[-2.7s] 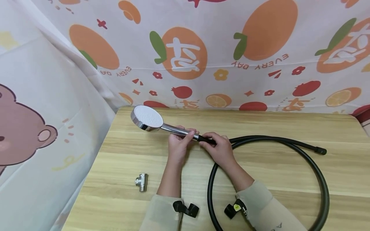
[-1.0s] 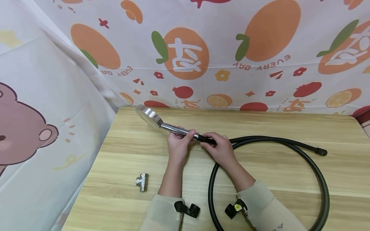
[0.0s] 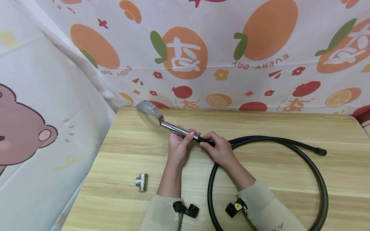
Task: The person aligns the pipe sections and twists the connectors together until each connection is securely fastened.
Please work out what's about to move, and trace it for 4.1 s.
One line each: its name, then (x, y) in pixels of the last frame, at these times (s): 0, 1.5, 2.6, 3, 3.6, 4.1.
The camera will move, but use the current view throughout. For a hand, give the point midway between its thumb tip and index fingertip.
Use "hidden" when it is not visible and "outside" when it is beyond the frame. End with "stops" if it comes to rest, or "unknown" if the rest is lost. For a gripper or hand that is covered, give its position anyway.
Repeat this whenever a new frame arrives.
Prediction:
chrome shower head: (164, 124) (158, 131) (157, 134) (159, 139) stops
left hand: (179, 131) (173, 129) (165, 134) (170, 142) (171, 163) (178, 167)
right hand: (191, 141) (251, 149) (246, 151) (247, 151) (264, 147) (277, 139)

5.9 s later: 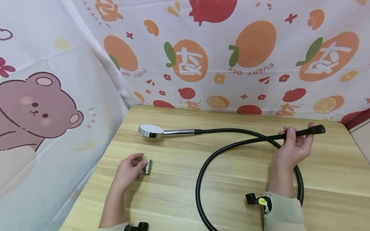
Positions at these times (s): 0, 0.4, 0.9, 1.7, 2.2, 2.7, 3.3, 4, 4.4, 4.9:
black shower hose: (261, 137) (265, 138) (265, 137) (254, 132) (275, 140) (274, 138) (269, 135) stops
metal T-shaped connector: (147, 167) (148, 166) (148, 166) (159, 151) (178, 137) (194, 133) (209, 138) (212, 138) (212, 138) (209, 136)
left hand: (135, 158) (140, 160) (142, 164) (150, 147) (169, 133) (185, 129) (199, 132) (203, 134) (203, 133) (200, 131)
right hand: (294, 124) (280, 124) (265, 125) (249, 126) (238, 127) (230, 128) (219, 132) (219, 139) (218, 144) (215, 145)

